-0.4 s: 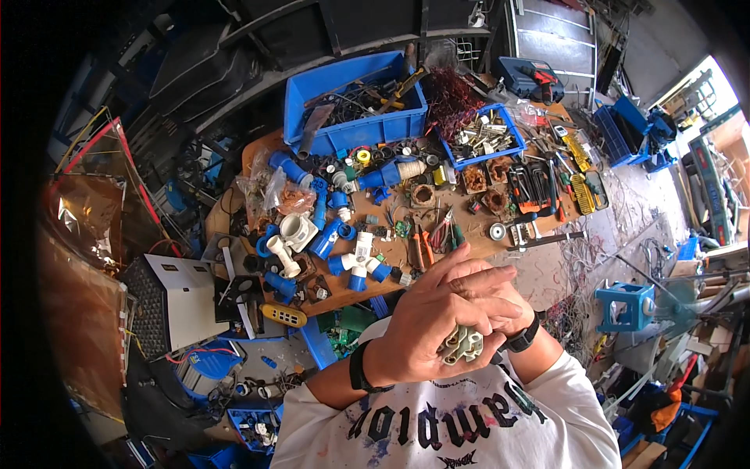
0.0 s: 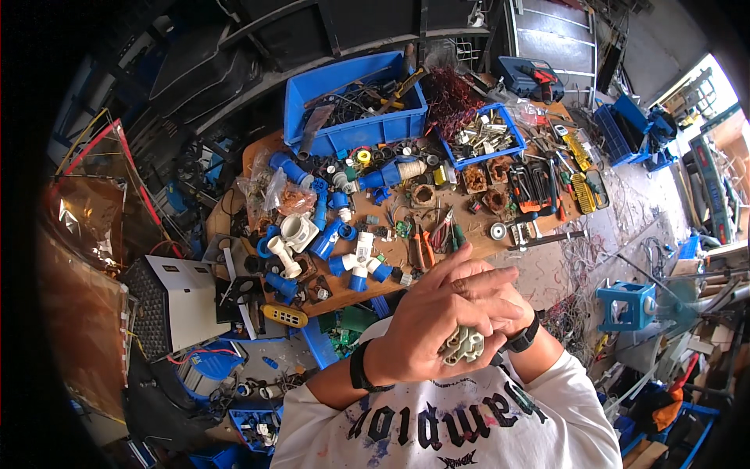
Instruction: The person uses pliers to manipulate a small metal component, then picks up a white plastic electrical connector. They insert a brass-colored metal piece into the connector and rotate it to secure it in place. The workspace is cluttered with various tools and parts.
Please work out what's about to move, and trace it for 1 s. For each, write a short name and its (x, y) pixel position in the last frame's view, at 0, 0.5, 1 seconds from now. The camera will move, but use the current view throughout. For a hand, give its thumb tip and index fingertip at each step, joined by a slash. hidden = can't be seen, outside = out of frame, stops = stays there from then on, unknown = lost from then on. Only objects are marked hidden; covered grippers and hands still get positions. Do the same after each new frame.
white plastic connector with brass pins: (462, 345) (458, 336) (422, 265)
left hand: (501, 336)/(491, 321) (497, 332)/(486, 314) (457, 276)/(435, 250)
right hand: (449, 325)/(439, 307) (451, 320)/(440, 302) (455, 261)/(455, 262)

